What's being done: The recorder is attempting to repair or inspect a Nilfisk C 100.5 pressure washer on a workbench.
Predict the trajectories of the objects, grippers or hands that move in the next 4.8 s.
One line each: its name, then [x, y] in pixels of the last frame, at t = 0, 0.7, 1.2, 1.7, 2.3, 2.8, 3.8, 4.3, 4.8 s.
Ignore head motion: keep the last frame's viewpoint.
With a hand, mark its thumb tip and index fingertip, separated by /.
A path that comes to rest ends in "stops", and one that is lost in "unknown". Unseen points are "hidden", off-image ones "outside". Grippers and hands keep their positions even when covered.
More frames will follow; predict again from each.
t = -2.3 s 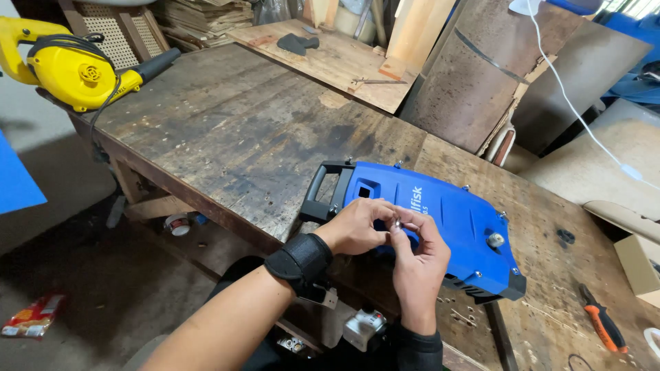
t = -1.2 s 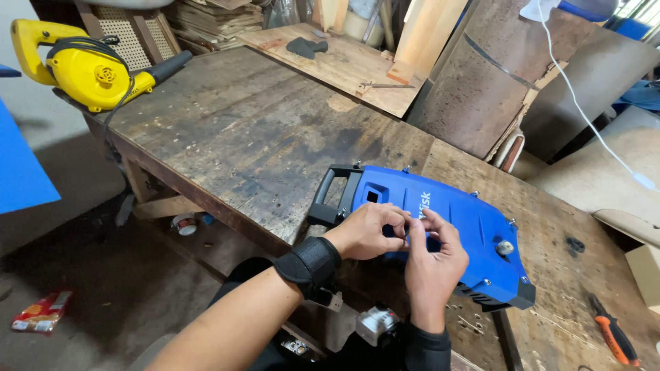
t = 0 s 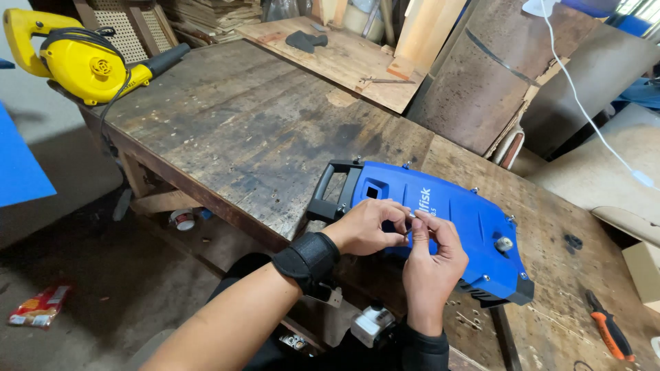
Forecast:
left hand: [406, 243]/[394, 233] [404, 238]/[394, 230] [406, 244]/[396, 231] [411, 244]/[422, 226] [408, 242]/[402, 230] [408, 240]/[411, 219] [408, 245]/[396, 234] stops
right hand: [417, 218]/[418, 213] [412, 227]/[414, 219] [428, 222]/[417, 211] [410, 219]/[415, 209] [413, 217]/[418, 220] [403, 220]/[412, 217] [414, 219]/[415, 209] stops

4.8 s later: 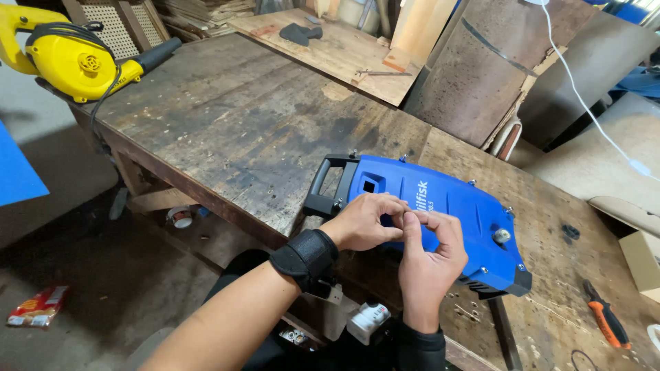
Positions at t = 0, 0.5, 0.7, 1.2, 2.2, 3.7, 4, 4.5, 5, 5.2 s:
left hand: [406, 236]/[396, 226] [405, 241]/[392, 226] [406, 239]/[398, 223] [404, 236]/[411, 214] [405, 242]/[413, 219] [403, 239]/[393, 232] [401, 240]/[397, 234] [407, 239]/[405, 230] stops
right hand: [410, 215]/[415, 218] [420, 212]/[424, 206] [419, 211]/[422, 209] [407, 214]/[399, 206] [422, 213]/[419, 206] [413, 217]/[416, 200] [424, 216]/[421, 203] [409, 219]/[419, 214] [403, 221]/[404, 217] [405, 221]/[409, 220]

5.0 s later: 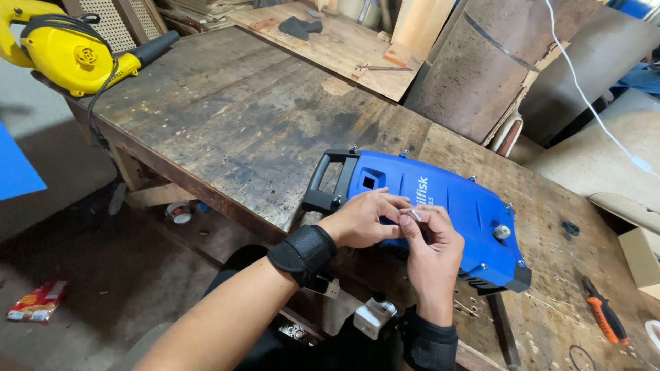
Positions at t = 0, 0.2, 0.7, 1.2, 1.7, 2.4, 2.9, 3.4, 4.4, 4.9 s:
blue Nilfisk pressure washer: [430, 215] [430, 215] [430, 215] [430, 215] [430, 215] [420, 206] [430, 217] [436, 215] [435, 211] [419, 211]
small metal hex key: [414, 214] [411, 216] [423, 211] [432, 215] [437, 215] [456, 216] [497, 234] [469, 231] [468, 258] [489, 267]
left hand: [405, 234]/[406, 228] [407, 236]/[406, 227] [401, 235]/[403, 225] [402, 240]/[405, 223] [398, 240]/[408, 223] [393, 235]/[406, 216] [374, 201]/[387, 184] [371, 200]/[388, 177] [420, 274]/[459, 238] [442, 284]/[462, 239]
right hand: [403, 216]/[405, 213] [406, 217]/[409, 216] [424, 212]/[426, 215] [434, 212]/[435, 215] [441, 212]/[441, 215] [460, 214]/[454, 219] [506, 223]/[499, 230] [473, 223]/[470, 227] [470, 257]/[477, 252] [498, 263]/[505, 259]

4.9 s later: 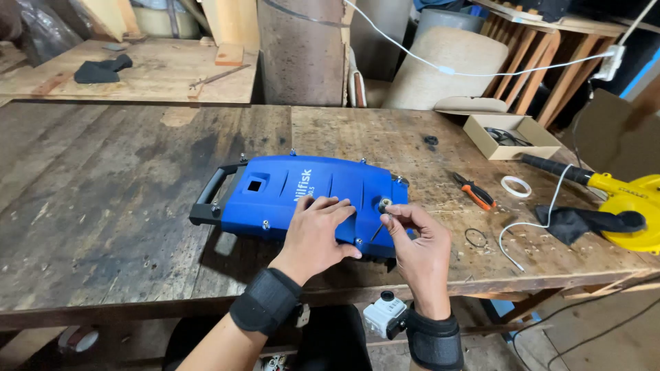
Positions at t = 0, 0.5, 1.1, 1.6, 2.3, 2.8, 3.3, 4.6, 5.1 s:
small metal hex key: [381, 225] [373, 221] [363, 214] [364, 215] [365, 218] [366, 220] [364, 225] [364, 214] [370, 215]
left hand: [356, 258]/[352, 211] [367, 249]/[364, 218] [364, 232]/[361, 223] [366, 228]/[360, 219] [371, 232]/[364, 226] [373, 238]/[366, 228] [364, 242]/[362, 229] [367, 234]/[360, 227] [369, 236]/[353, 228]
right hand: [385, 217]/[388, 211] [378, 216]/[382, 209] [364, 217]/[367, 210] [367, 219]/[368, 208] [366, 225]/[368, 214] [366, 226]/[368, 216] [363, 233]/[367, 225] [365, 220]/[367, 210] [376, 209]/[380, 203]

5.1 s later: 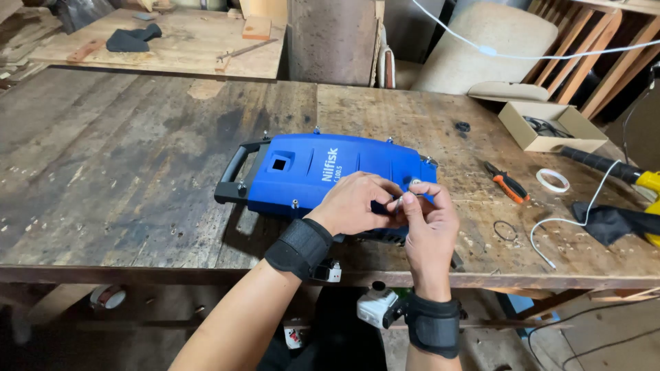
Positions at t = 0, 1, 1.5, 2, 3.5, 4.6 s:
small metal hex key: [400, 200] [395, 197] [387, 201] [392, 199] [385, 198] [402, 196]
left hand: [397, 222]/[380, 213] [392, 215]/[388, 198] [387, 216]/[393, 202] [396, 219]/[396, 203] [395, 220]/[394, 202] [392, 222]/[382, 211]
right hand: [407, 195]/[411, 189] [386, 202]/[388, 190] [382, 209]/[389, 191] [393, 203]/[396, 201] [386, 199]/[392, 203] [407, 191]/[412, 186]

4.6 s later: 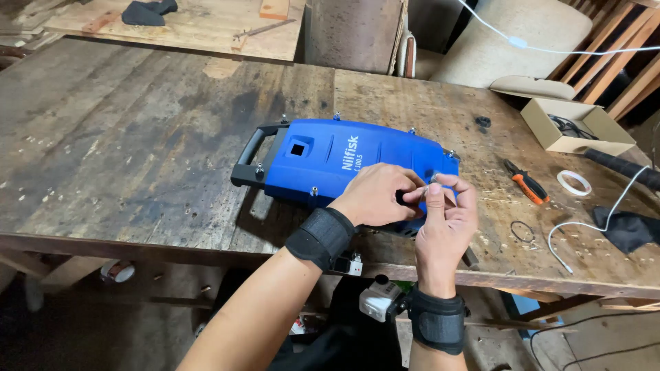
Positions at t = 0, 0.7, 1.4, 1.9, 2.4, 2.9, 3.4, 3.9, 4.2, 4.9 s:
left hand: [413, 216]/[403, 203] [417, 211]/[412, 197] [417, 212]/[418, 195] [416, 213]/[417, 193] [414, 214]/[416, 200] [417, 210]/[416, 196] [413, 213]/[415, 196] [412, 213]/[409, 200] [411, 212]/[408, 201] [417, 212]/[422, 192]
right hand: [433, 185]/[437, 179] [419, 186]/[428, 175] [411, 189]/[416, 193] [439, 184]/[446, 163] [434, 183]/[447, 185] [419, 184]/[442, 180] [420, 185]/[430, 177] [421, 187]/[430, 178] [421, 186]/[426, 178] [409, 189]/[425, 194]

